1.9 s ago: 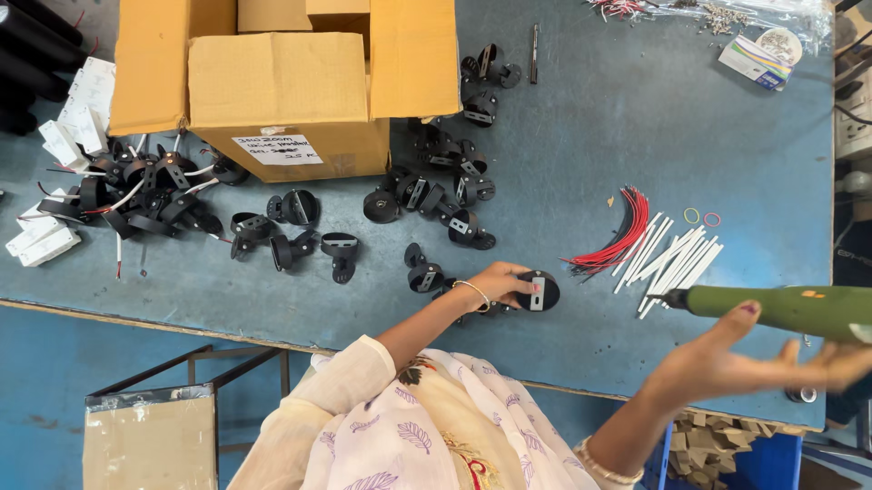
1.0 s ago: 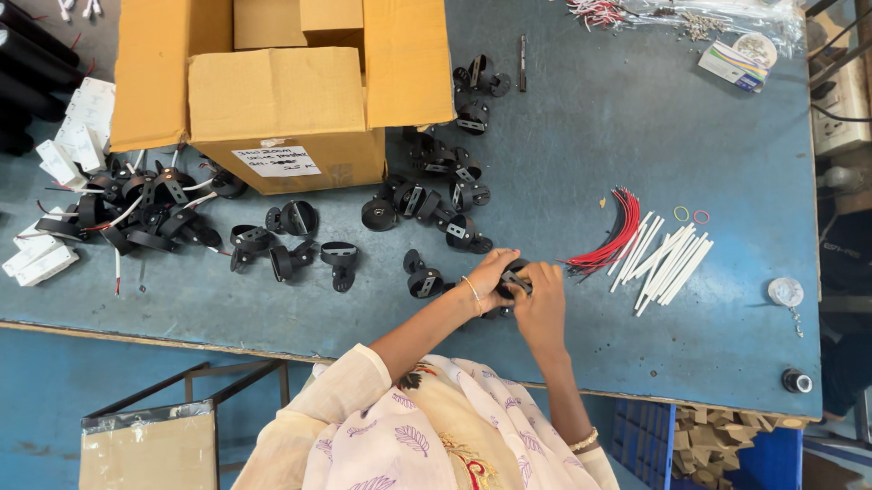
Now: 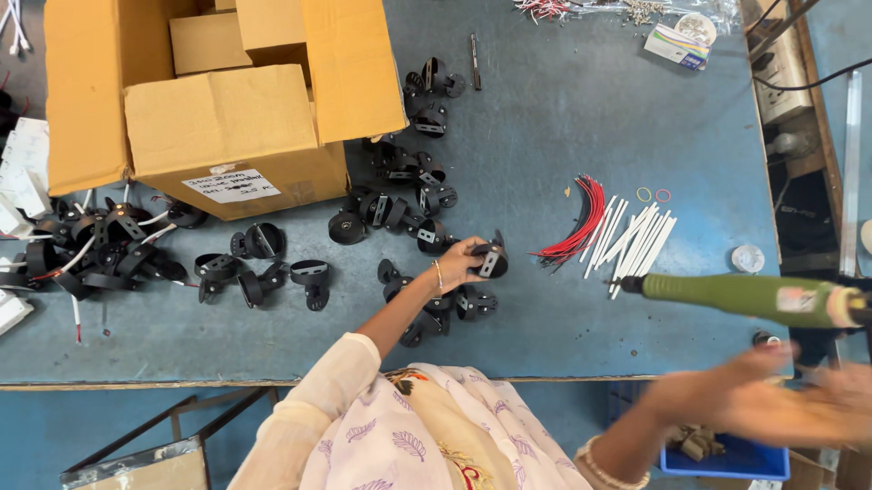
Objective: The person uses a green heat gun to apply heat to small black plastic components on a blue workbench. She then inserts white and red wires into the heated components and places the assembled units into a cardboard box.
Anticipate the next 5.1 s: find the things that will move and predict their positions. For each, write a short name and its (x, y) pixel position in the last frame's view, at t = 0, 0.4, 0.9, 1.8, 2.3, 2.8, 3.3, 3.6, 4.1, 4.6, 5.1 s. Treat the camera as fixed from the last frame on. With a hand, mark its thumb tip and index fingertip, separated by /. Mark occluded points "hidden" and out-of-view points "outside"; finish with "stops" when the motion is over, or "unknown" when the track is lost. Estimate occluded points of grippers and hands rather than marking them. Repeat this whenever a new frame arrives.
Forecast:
green electric screwdriver-like tool: (743, 295) (762, 268) (596, 229) (582, 222) (589, 229) (699, 233) (692, 255) (654, 263) (622, 246) (609, 233) (616, 229)
black round plastic mount with metal bracket: (489, 260) (477, 263) (481, 266) (486, 267) (488, 270) (485, 272) (497, 276) stops
left hand: (485, 260)/(490, 252) (466, 267)/(482, 258) (475, 269)/(488, 257) (474, 270)/(494, 262) (474, 272)/(494, 268) (476, 278)/(489, 269) (489, 277)/(502, 267) (491, 283)/(496, 269) (493, 285)/(498, 271) stops
right hand: (726, 320)/(797, 335) (705, 249)/(714, 253) (552, 236)/(558, 238) (537, 232)/(543, 235) (548, 237)/(552, 240) (719, 283)/(693, 246) (713, 292)/(686, 255) (665, 302)/(636, 257) (638, 272)/(593, 241) (618, 260)/(580, 236) (617, 261)/(584, 236)

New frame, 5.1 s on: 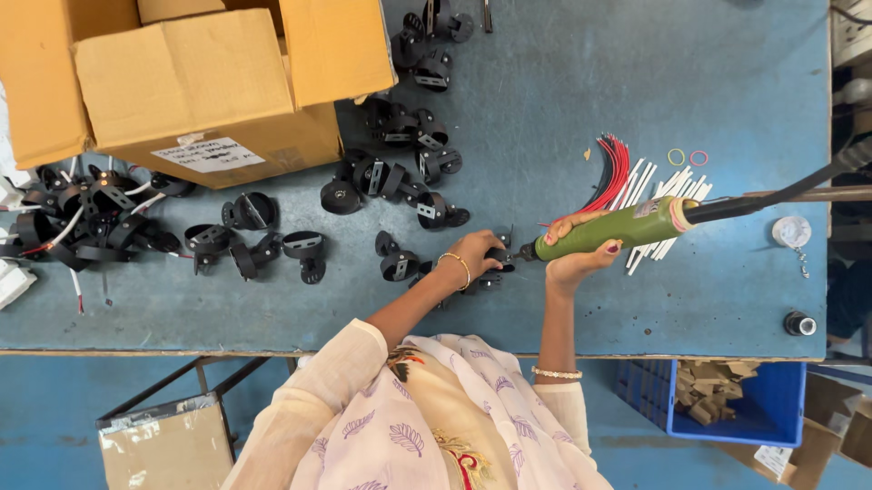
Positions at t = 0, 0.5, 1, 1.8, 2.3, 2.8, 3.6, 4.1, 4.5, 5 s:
green electric screwdriver-like tool: (610, 230) (614, 228) (629, 230) (635, 235) (795, 298) hidden hidden (478, 262) stops
black round plastic mount with metal bracket: (497, 253) (498, 254) (500, 258) (499, 258) (497, 264) (395, 281) (191, 296) (178, 289) (174, 288) (209, 276)
left hand: (500, 267)/(501, 248) (500, 266)/(501, 249) (504, 270)/(505, 252) (503, 267)/(506, 250) (493, 260)/(491, 250) (386, 282)/(388, 270) (199, 297)/(206, 292) (175, 292)/(186, 291) (157, 298)/(174, 293) (210, 287)/(203, 285)
right hand: (625, 249)/(590, 217) (627, 250)/(590, 216) (634, 252)/(597, 224) (645, 254)/(605, 224) (803, 312)/(822, 279) (392, 297)/(400, 275) (196, 304)/(196, 295) (185, 295)/(184, 285) (253, 257)/(255, 251) (478, 260)/(483, 244)

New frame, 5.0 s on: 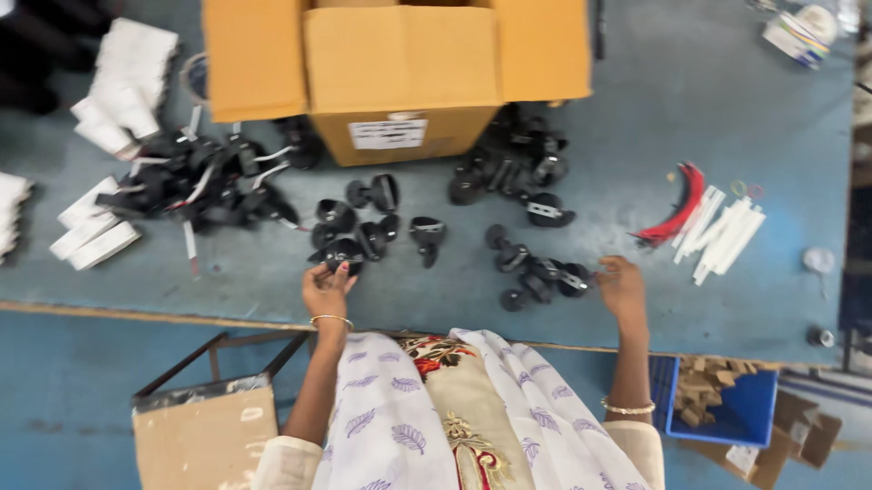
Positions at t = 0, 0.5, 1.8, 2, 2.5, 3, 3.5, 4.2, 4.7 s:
green electric screwdriver-like tool: (725, 271) (725, 271) (725, 271) outside outside (772, 254) (765, 259) (804, 265) outside
black round plastic mount with metal bracket: (345, 256) (368, 274) stops
black round plastic mount with metal bracket: (574, 279) (625, 287) (626, 278) (629, 278) (629, 278) (632, 276) (631, 280) stops
left hand: (344, 266)/(334, 264) (438, 246)/(415, 227) (598, 295)/(605, 274) (600, 295)/(606, 275) (599, 295)/(606, 274) (599, 295)/(611, 279) (598, 295)/(610, 279) stops
right hand: (597, 272)/(604, 258) (589, 312)/(601, 270) outside outside outside (732, 246)/(735, 244) (725, 250)/(729, 248) (779, 266)/(777, 242) outside

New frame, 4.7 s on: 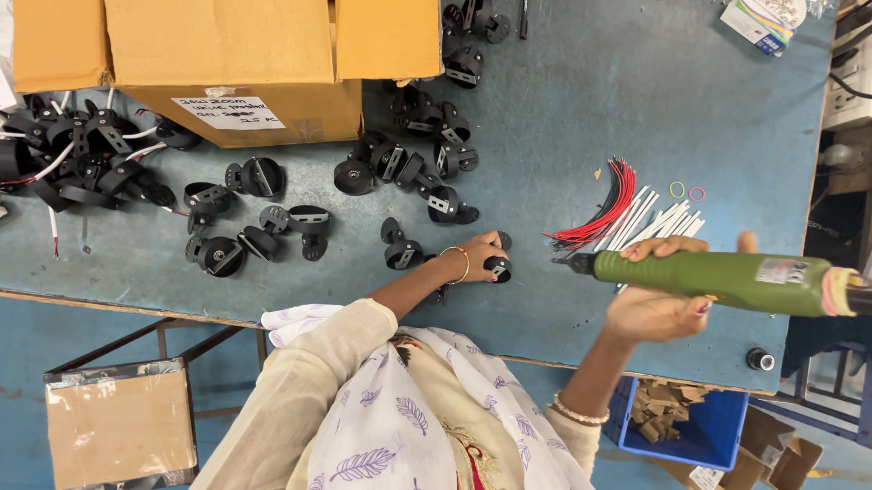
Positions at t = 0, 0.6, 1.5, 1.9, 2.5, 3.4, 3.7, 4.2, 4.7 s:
green electric screwdriver-like tool: (715, 278) (607, 230) (598, 228) (599, 225) (601, 227) (662, 259) (678, 264) (669, 268) (617, 247)
black round plastic mount with metal bracket: (497, 267) (498, 266) (499, 266) (499, 265) (500, 264) (501, 257) (509, 242) (505, 252) (486, 233)
left hand: (494, 282)/(506, 266) (496, 281)/(507, 264) (495, 280)/(509, 263) (495, 280)/(507, 262) (501, 280)/(505, 262) (501, 263)/(490, 240) (494, 260)/(517, 250) (494, 246)/(508, 236) (480, 252)/(490, 241)
right hand: (720, 309)/(747, 246) (628, 252)/(599, 210) (624, 245)/(586, 209) (623, 244)/(586, 210) (632, 251)/(587, 209) (694, 292)/(650, 238) (705, 296)/(660, 244) (700, 301)/(656, 245) (645, 269)/(624, 225)

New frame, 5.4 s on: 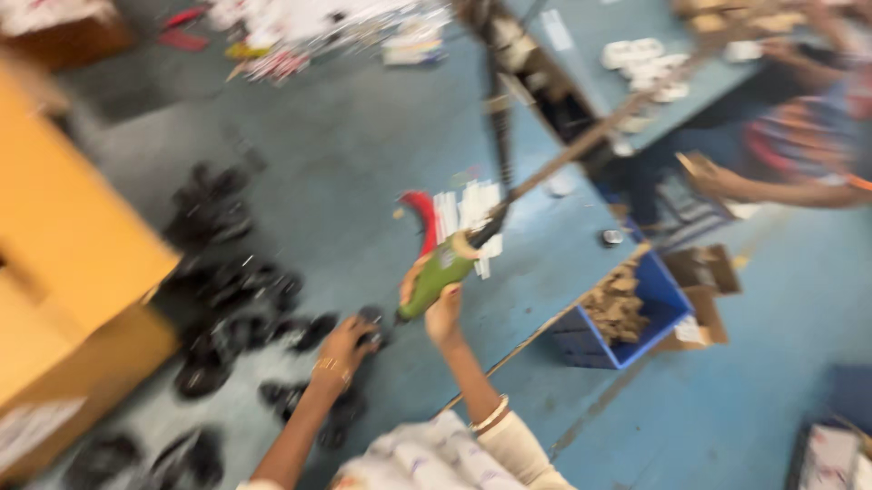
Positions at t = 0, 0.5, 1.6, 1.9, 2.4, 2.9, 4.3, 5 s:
green electric screwdriver-like tool: (437, 275) (438, 276) (419, 287) (420, 288) (417, 295) (415, 292) (412, 297) (496, 261)
left hand: (374, 349)/(375, 331) (375, 344)/(375, 324) (378, 346)/(377, 325) (377, 345)/(378, 324) (377, 346)/(377, 325) (376, 346)/(376, 325) (376, 345)/(374, 326) (368, 333)/(361, 320)
right hand: (459, 289)/(422, 262) (468, 287)/(431, 250) (445, 295)/(412, 269) (448, 298)/(416, 272) (445, 306)/(413, 277) (445, 301)/(412, 273) (439, 300)/(406, 277) (505, 261)/(502, 225)

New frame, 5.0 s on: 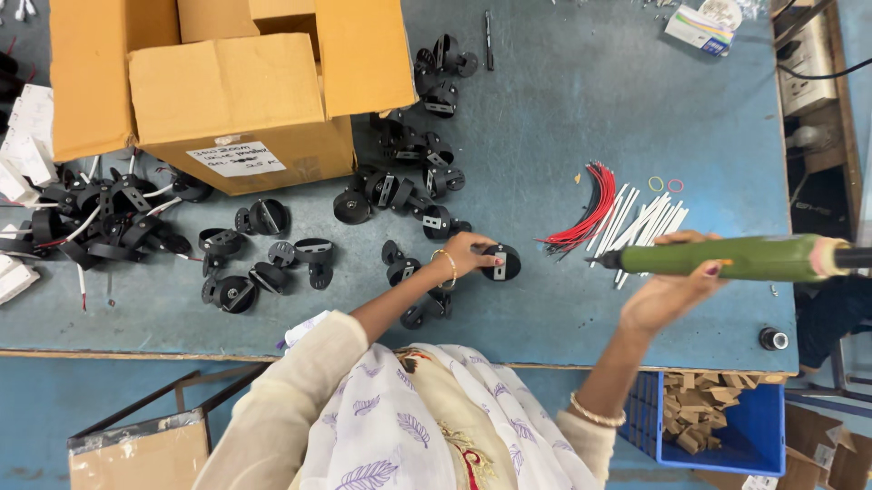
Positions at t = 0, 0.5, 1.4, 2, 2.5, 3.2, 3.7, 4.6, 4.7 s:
green electric screwdriver-like tool: (722, 259) (780, 345) (780, 345) (780, 345) (780, 345) (780, 345) (780, 345) (723, 239) (674, 231)
black round plastic mount with metal bracket: (500, 263) (437, 280) (228, 294) (216, 270) (220, 276) (229, 308) stops
black round plastic mount with metal bracket: (401, 268) (401, 268) (401, 268) (401, 268) (404, 269) (410, 271) (487, 272) (486, 281) (487, 282)
left hand: (501, 263)/(498, 250) (431, 279)/(436, 268) (233, 320)/(222, 268) (222, 285)/(208, 249) (230, 280)/(207, 241) (306, 266)/(287, 234) (485, 276)/(488, 257) (486, 287)/(489, 273) (486, 288)/(488, 273)
right hand: (717, 268)/(725, 238) (437, 293)/(446, 271) (240, 298)/(239, 288) (225, 268)/(228, 261) (333, 235)/(332, 234) (394, 283)/(404, 258) (544, 286)/(564, 278) (641, 230)/(645, 232) (604, 228)/(607, 227)

